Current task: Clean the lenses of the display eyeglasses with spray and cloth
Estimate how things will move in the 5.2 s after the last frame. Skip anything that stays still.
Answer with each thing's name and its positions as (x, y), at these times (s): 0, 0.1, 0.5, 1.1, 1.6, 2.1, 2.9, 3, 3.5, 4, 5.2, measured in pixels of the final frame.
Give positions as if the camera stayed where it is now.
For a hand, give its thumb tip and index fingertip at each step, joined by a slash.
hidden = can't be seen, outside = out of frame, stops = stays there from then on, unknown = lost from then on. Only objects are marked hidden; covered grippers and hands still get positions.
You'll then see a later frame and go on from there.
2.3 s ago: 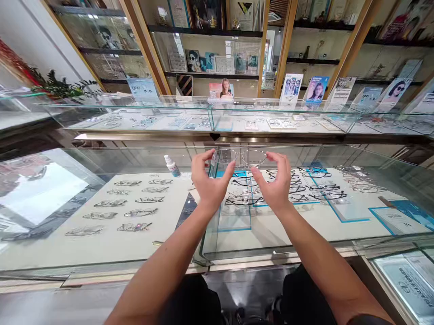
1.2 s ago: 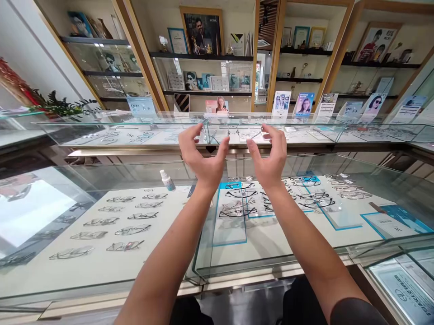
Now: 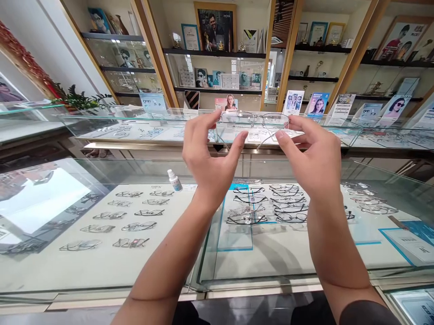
silver thin-rimmed eyeglasses: (254, 124) (255, 124) (255, 125) (256, 123) (256, 122) (255, 122) (252, 124) (252, 124) (256, 122) (246, 114) (243, 117)
left hand: (245, 133)/(223, 112) (246, 134)/(224, 113) (248, 134)/(226, 114) (246, 134)/(224, 111) (238, 131)/(225, 112) (242, 131)/(223, 112) (244, 133)/(221, 109) (243, 132)/(221, 108) (238, 132)/(226, 113) (237, 132)/(205, 102) (234, 131)/(205, 103)
right hand: (278, 133)/(283, 118) (278, 134)/(283, 119) (276, 135)/(282, 122) (277, 134)/(284, 121) (280, 131)/(288, 115) (279, 133)/(285, 117) (277, 134)/(282, 120) (278, 134)/(283, 121) (281, 132)/(287, 114) (277, 130)/(282, 105) (282, 120)/(269, 109)

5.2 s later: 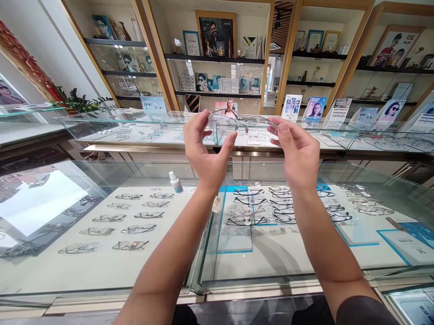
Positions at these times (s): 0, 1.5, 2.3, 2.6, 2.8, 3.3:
silver thin-rimmed eyeglasses: (243, 122) (252, 141) (332, 177) (334, 202) (330, 201) (326, 200)
left hand: (235, 135)/(208, 109) (254, 155)/(251, 120) (278, 174)/(280, 128) (278, 178)/(282, 163) (273, 188)/(273, 187) (271, 189)/(267, 186)
right hand: (279, 125)/(268, 114) (260, 150)/(259, 155) (334, 179)/(333, 180) (341, 193)/(342, 193) (338, 193)/(342, 196) (333, 190)/(335, 192)

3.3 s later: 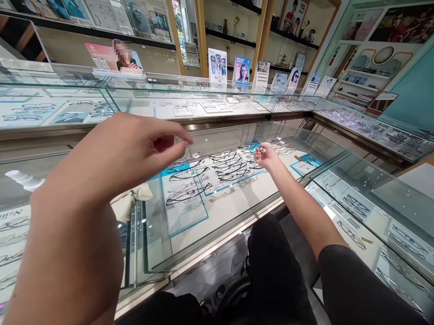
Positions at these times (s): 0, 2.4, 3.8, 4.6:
left hand: (189, 148)/(189, 149) (282, 260)/(251, 234) (182, 173)/(168, 156) (171, 171)/(156, 149)
right hand: (259, 146)/(260, 147) (182, 138)/(177, 155) (185, 132)/(183, 164) (177, 171)/(181, 171)

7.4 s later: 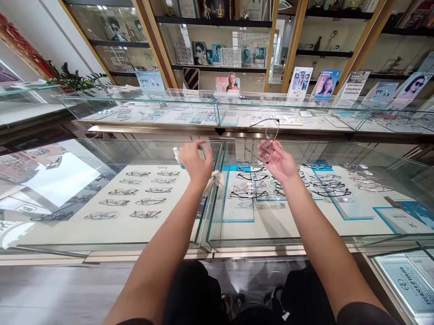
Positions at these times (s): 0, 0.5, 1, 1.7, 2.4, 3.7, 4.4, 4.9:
thin-rimmed eyeglasses with black temples: (269, 140) (273, 142) (271, 141) (241, 157) (239, 160) (253, 152) stops
small white spray bottle: (178, 156) (178, 157) (188, 150) (216, 159) (225, 160) (192, 150) (186, 157) (187, 157)
left hand: (208, 150)/(205, 144) (187, 163)/(178, 157) (192, 139)/(197, 151) (206, 141)/(222, 164) (226, 151)/(229, 167) (199, 148)/(198, 149) (195, 160)/(189, 156) (221, 180)/(216, 174)
right hand: (272, 143)/(272, 143) (272, 143)/(274, 143) (270, 143)/(273, 144) (243, 159)/(246, 162) (237, 164)/(239, 169) (251, 154)/(251, 157) stops

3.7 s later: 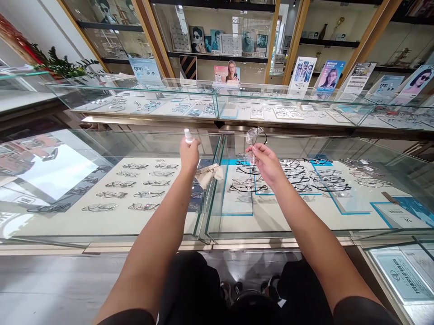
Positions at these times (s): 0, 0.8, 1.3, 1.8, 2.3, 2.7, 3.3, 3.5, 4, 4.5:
thin-rimmed eyeglasses with black temples: (253, 144) (254, 145) (254, 145) (253, 145) (249, 146) (242, 153) stops
small white spray bottle: (190, 142) (184, 149) stops
beige cleaning cloth: (209, 175) (209, 175) (210, 177) (215, 161) (227, 151) (232, 155) (230, 160) (231, 159) (234, 156) (234, 153)
left hand: (197, 140)/(197, 141) (193, 153)/(187, 148) (220, 173)/(215, 167) (215, 152)/(215, 153) (216, 141)/(222, 139) (228, 144)/(236, 145) (235, 157)/(236, 156) (235, 155)/(238, 152) (237, 151)/(237, 153) (241, 155)/(242, 147)
right hand: (251, 147)/(252, 151) (252, 147)/(253, 151) (252, 147)/(253, 151) (252, 147)/(253, 150) (249, 149)/(249, 152) (242, 156)/(241, 160) (238, 162)/(239, 165) stops

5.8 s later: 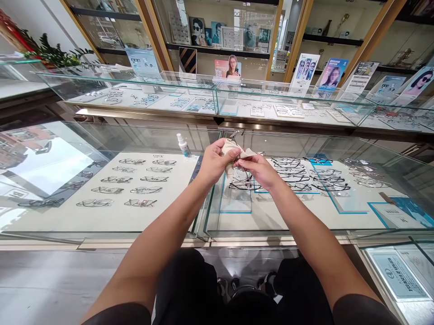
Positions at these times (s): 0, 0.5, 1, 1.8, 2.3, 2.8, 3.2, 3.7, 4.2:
thin-rimmed eyeglasses with black temples: (238, 153) (238, 152) (238, 152) (239, 152) (237, 153) (252, 145) (252, 145) (251, 146) (249, 144)
beige cleaning cloth: (234, 153) (234, 153) (235, 153) (234, 153) (231, 153) (236, 160) (243, 166) stops
left hand: (242, 149)/(237, 149) (234, 142)/(238, 146) (242, 151)/(235, 151) (240, 148)/(241, 145) (229, 135)/(236, 148) (230, 138)/(242, 145) (239, 145)/(247, 151) (242, 149)/(250, 161) (247, 152)/(251, 163)
right hand: (236, 162)/(235, 162) (240, 161)/(238, 160) (237, 162)/(236, 160) (242, 156)/(242, 159) (237, 160)/(238, 163) (253, 146)/(252, 147) (252, 145)/(252, 147) (251, 145)/(251, 149) (246, 149)/(248, 152)

